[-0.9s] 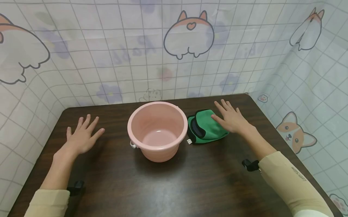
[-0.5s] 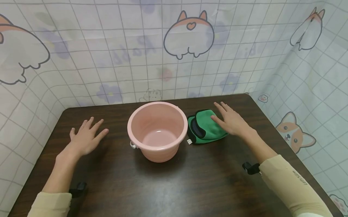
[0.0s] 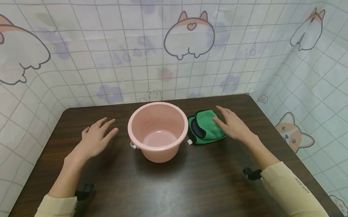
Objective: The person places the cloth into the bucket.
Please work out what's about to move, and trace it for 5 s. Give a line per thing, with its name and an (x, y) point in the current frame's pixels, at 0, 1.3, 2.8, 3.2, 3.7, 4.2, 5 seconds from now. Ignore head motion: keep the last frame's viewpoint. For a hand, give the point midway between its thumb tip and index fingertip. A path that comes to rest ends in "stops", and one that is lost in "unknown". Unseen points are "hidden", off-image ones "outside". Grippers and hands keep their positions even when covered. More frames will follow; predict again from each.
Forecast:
green cloth with black trim: (207, 127) (207, 127) (206, 127) (206, 125) (207, 122) (209, 117) (213, 105)
left hand: (118, 124) (132, 118) (134, 121) stops
right hand: (213, 112) (214, 121) (213, 123) (214, 121) (214, 115) (215, 108) (220, 98)

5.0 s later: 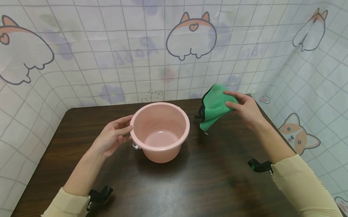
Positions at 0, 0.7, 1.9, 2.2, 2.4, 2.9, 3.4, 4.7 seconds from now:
green cloth with black trim: (215, 105) (220, 94) (204, 80) (196, 80) (191, 84) (182, 94) (175, 105) (168, 121)
right hand: (222, 98) (228, 87) (215, 74) (209, 74) (204, 77) (194, 86) (185, 95) (174, 113)

